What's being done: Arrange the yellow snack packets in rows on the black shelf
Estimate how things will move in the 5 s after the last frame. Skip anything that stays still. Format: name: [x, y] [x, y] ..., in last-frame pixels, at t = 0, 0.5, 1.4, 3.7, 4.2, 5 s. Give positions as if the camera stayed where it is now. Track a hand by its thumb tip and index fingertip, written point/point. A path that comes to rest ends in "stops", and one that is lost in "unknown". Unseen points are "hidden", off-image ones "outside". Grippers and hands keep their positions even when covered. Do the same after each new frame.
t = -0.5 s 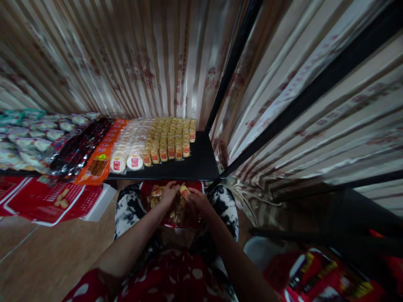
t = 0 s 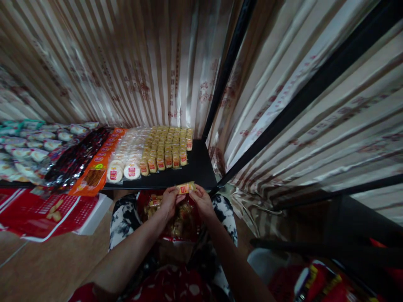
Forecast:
yellow snack packet: [184, 188] [197, 174] [192, 147] stops
left hand: [178, 189]/[176, 188] [190, 180]/[188, 180] [197, 156]/[193, 153] [183, 229]/[184, 228] [188, 235]/[189, 232] [178, 209]/[176, 207]
right hand: [190, 190]/[193, 185] [196, 177]/[198, 172] unknown

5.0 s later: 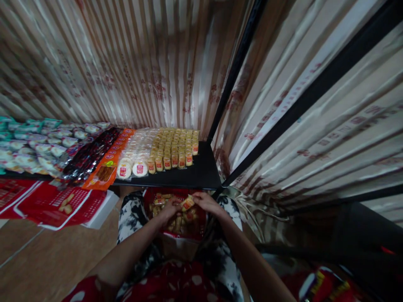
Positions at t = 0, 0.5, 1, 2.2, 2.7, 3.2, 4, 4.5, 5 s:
yellow snack packet: [188, 203] [191, 187] [203, 164] [196, 152] stops
left hand: [183, 206]/[181, 204] [190, 191]/[187, 188] [198, 172]/[198, 169] [203, 158]/[200, 153] [203, 157]/[200, 152] [204, 160]/[202, 155] [191, 215]/[195, 215] [189, 223]/[194, 222] [194, 209]/[194, 214]
right hand: [193, 198]/[190, 202] [195, 184]/[195, 181] [204, 164]/[206, 159] [200, 157]/[198, 155] [201, 158]/[199, 154] [203, 159]/[201, 154] [192, 216]/[186, 203] unknown

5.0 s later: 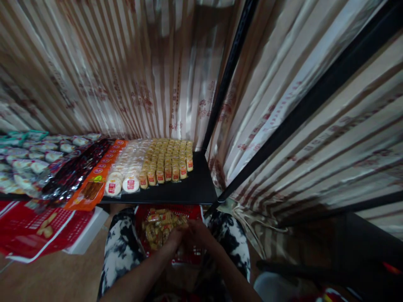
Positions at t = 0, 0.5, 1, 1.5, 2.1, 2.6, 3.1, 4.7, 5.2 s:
yellow snack packet: [183, 225] [186, 212] [194, 191] [195, 172] [191, 167] stops
left hand: [189, 228]/[190, 233] [185, 210]/[181, 205] [192, 193]/[192, 184] [192, 185]/[192, 177] [189, 185]/[193, 176] [191, 181]/[192, 170] [194, 176]/[194, 170] [164, 234]/[164, 231] unknown

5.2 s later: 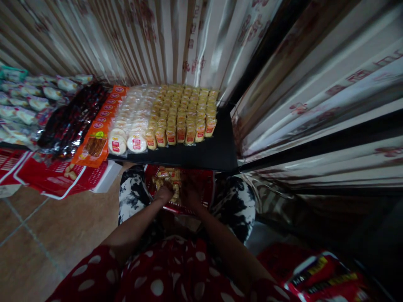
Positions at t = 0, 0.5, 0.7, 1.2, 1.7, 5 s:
yellow snack packet: hidden hidden [188, 182] [204, 176] [209, 163] [222, 99]
right hand: [183, 194]/[181, 192] [190, 181]/[186, 184] [195, 181]/[190, 182] [214, 174]/[211, 164] [217, 166]/[217, 158] [226, 129]/[229, 120]

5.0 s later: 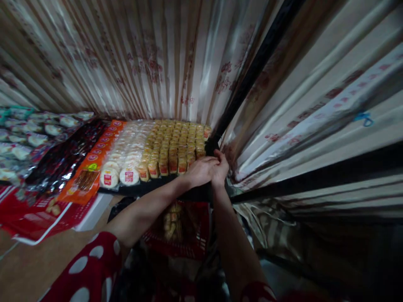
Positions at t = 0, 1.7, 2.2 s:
yellow snack packet: hidden [182, 216] [192, 206]
left hand: [212, 168]/[222, 164] [178, 222]/[183, 213] [188, 204]/[192, 195]
right hand: [213, 159]/[216, 150] [185, 219]/[189, 203] [193, 209]/[192, 195]

